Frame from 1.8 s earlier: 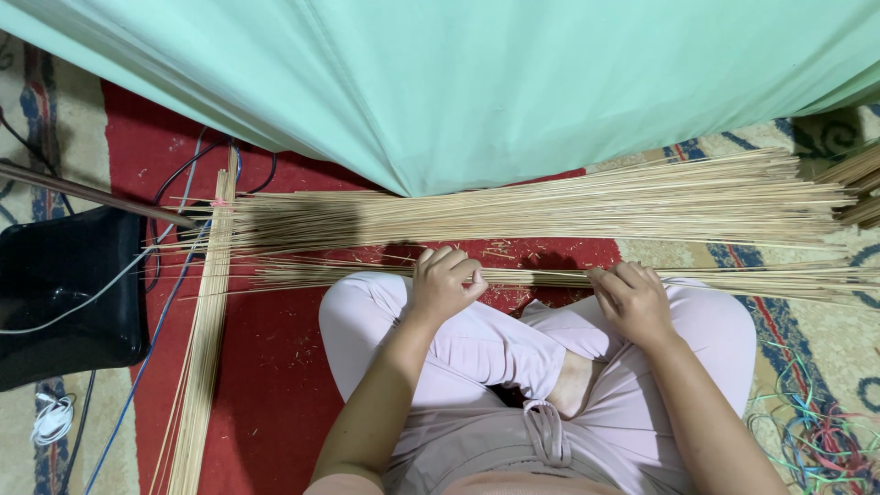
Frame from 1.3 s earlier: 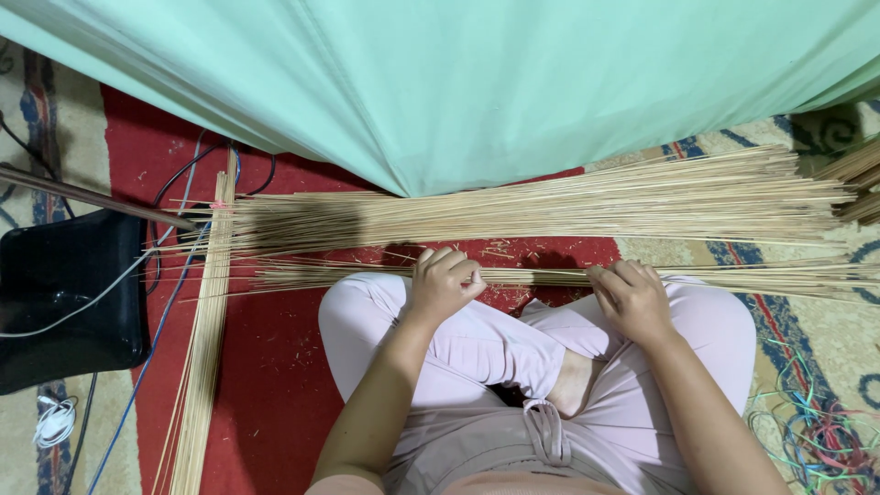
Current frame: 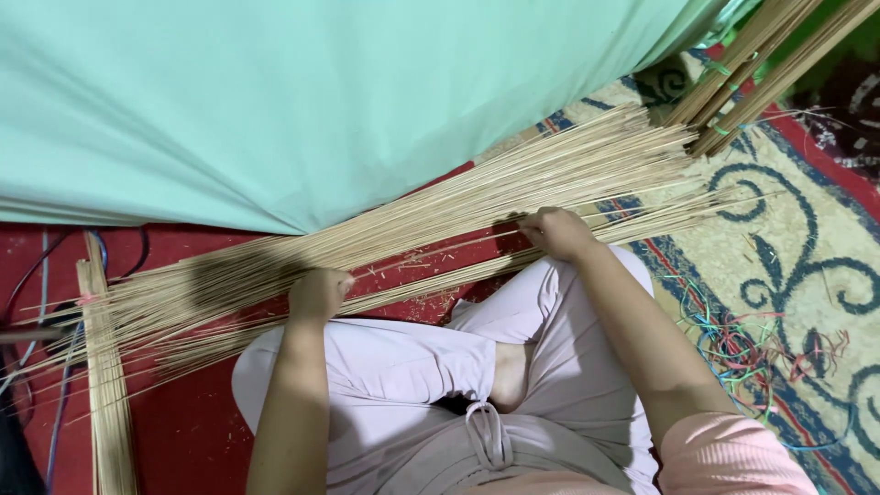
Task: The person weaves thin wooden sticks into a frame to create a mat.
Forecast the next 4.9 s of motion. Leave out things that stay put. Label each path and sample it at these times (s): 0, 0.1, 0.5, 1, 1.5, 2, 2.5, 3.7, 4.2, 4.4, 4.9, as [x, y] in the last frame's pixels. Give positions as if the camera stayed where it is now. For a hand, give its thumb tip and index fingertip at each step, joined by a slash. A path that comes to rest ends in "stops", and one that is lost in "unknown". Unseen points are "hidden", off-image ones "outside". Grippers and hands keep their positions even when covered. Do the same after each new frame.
thin wooden stick: hidden hidden hidden hidden hidden [416, 248] [416, 263] [406, 271] [421, 274] [422, 280] [425, 280]
left hand: [350, 283]/[349, 295] [351, 292]/[355, 299] [363, 293]/[357, 295] [376, 255]/[377, 254] [385, 267]/[378, 254] [401, 259]/[396, 252] [386, 279]/[382, 274] [383, 271]/[370, 293] [409, 283]/[399, 282] [419, 291]/[396, 291] [416, 283]/[397, 293]
right hand: [523, 232]/[522, 229] [522, 238]/[520, 236] [516, 255]/[517, 247] [509, 228]/[505, 219] [502, 228]/[500, 218] [477, 227]/[472, 224] [486, 249]/[476, 242] [539, 235]/[537, 228] [502, 257]/[497, 252] [486, 269]/[484, 264] [485, 271]/[485, 267]

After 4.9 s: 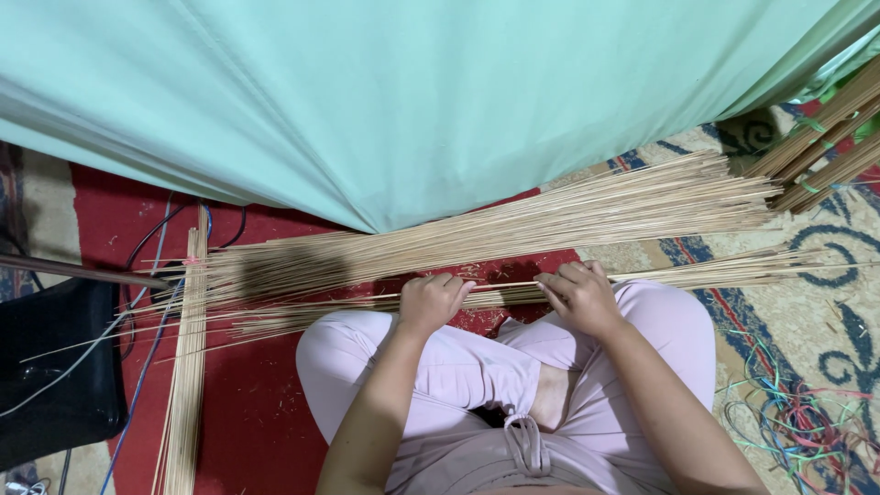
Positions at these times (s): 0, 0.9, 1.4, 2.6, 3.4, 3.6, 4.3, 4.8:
left hand: [472, 286]/[453, 294] [464, 281]/[454, 294] [474, 290]/[456, 296] [469, 296]/[454, 297] [475, 285]/[475, 281] [478, 287]/[485, 281] [475, 287]/[474, 284] [476, 288]/[473, 287]

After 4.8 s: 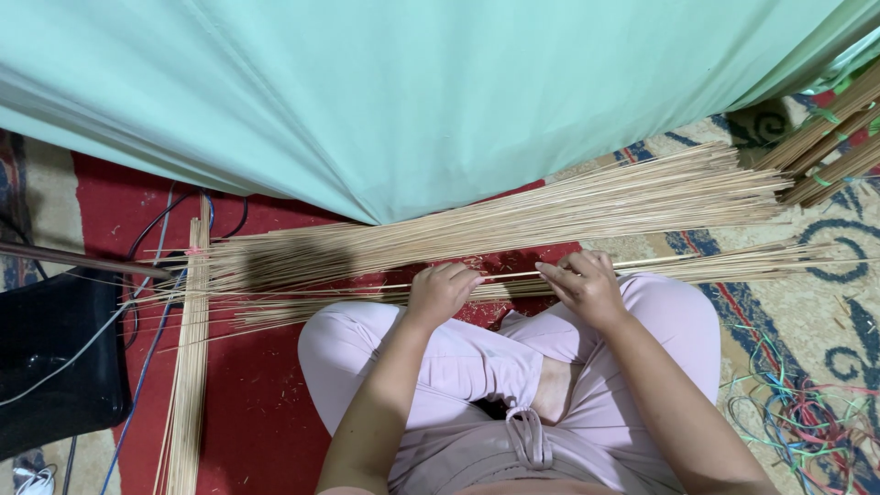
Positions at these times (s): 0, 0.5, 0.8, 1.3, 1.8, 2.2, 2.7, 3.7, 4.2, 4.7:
left hand: [479, 281]/[476, 280] [471, 274]/[458, 283] [468, 270]/[457, 281] [482, 284]/[483, 275] stops

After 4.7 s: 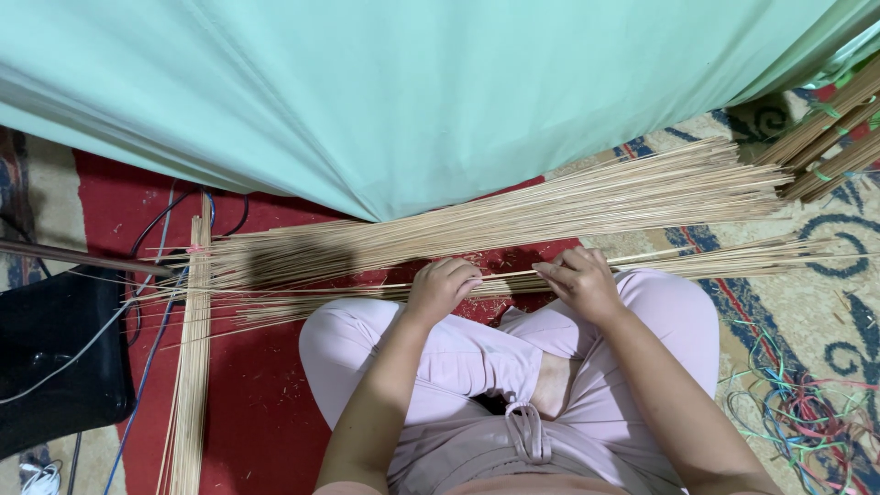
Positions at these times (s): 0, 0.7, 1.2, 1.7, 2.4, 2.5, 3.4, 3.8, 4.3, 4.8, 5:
thin wooden stick: [490, 276] [489, 282] [487, 275] [481, 274] [475, 276] [475, 278] [477, 270] [492, 274] [487, 276] [479, 261] [478, 261]
left hand: [479, 282]/[479, 275] [476, 288]/[472, 282] [476, 280]/[473, 277] [467, 266]/[461, 263] [447, 253]/[441, 254] [450, 253]/[445, 256] [475, 276]/[470, 255] [485, 276]/[483, 274] [475, 265]/[471, 272] [459, 262]/[452, 261] [459, 262]/[457, 261]
right hand: [543, 275]/[540, 271] [540, 277]/[538, 275] [544, 274]/[540, 270] [545, 272]/[543, 268] [542, 274]/[539, 266] [537, 278]/[532, 265] [547, 271]/[542, 266] [542, 273]/[535, 270] [541, 273]/[534, 271] [558, 264]/[556, 259] [558, 263]/[559, 259]

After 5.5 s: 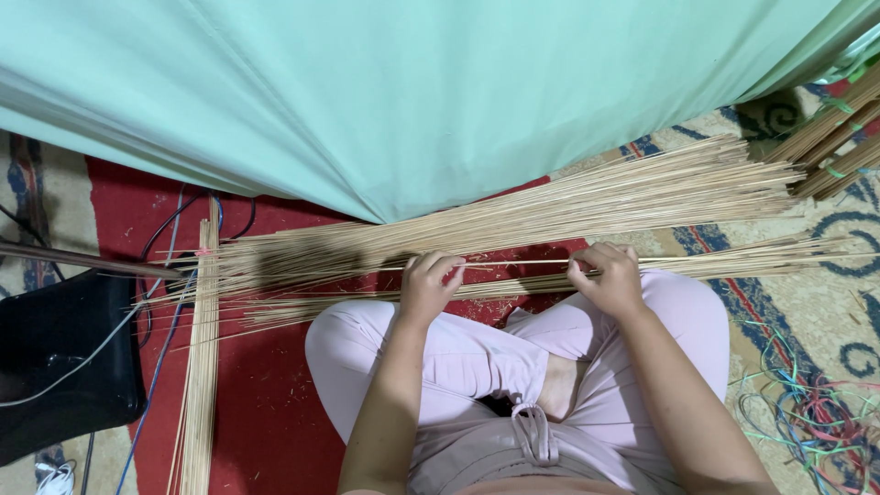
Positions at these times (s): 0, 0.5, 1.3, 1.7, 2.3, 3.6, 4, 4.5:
thin wooden stick: [481, 264] [483, 264] [487, 270] [488, 271] [501, 281] [494, 279] [465, 268] [469, 287]
left hand: [460, 268]/[464, 262] [465, 269]/[465, 265] [472, 275]/[473, 273] [473, 273]/[476, 271] [492, 284]/[486, 283] [469, 283]/[470, 281] [373, 276]/[362, 285] [444, 295]/[439, 291]
right hand: [569, 263]/[571, 261] [570, 260]/[571, 257] [549, 271]/[546, 268] [551, 272]/[548, 268] [535, 281]/[530, 272] [547, 280]/[540, 276] [672, 266]/[665, 260] [572, 286]/[564, 282]

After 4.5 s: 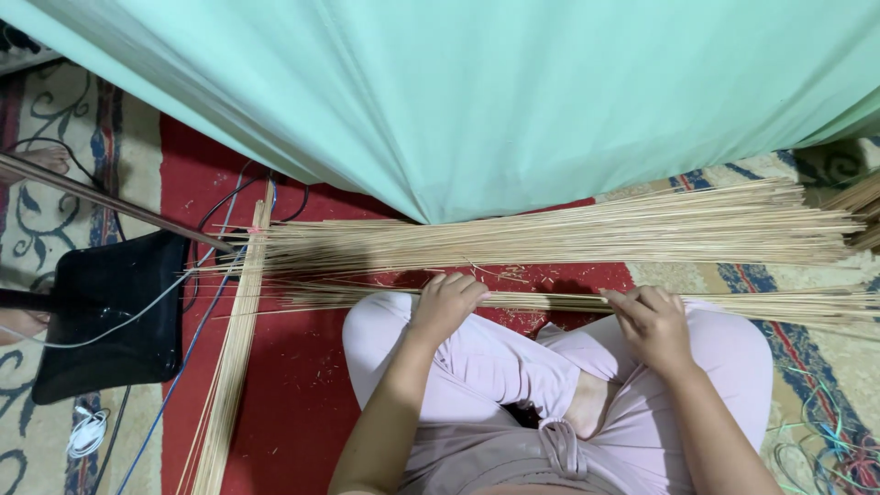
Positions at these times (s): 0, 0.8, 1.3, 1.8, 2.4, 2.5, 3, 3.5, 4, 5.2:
thin wooden stick: [512, 293] [536, 282] hidden hidden hidden hidden hidden hidden hidden hidden
thin wooden stick: hidden hidden hidden hidden hidden hidden [532, 256] [539, 268] [518, 266] [532, 282]
left hand: [487, 296]/[482, 292] [469, 287]/[466, 289] [465, 282]/[459, 286] [481, 262]/[480, 256] [494, 264]/[492, 253] [500, 256]/[497, 251] [518, 262]/[511, 261] [528, 273]/[519, 268] [479, 270]/[470, 270] [521, 284]/[518, 282]
right hand: [615, 304]/[607, 299] [615, 287]/[615, 283] [610, 292]/[609, 290] [608, 266]/[606, 258] [600, 258]/[602, 251] [598, 256]/[599, 249] [569, 261]/[561, 255] [568, 271]/[564, 266] [654, 272]/[652, 266] [564, 295]/[552, 283]

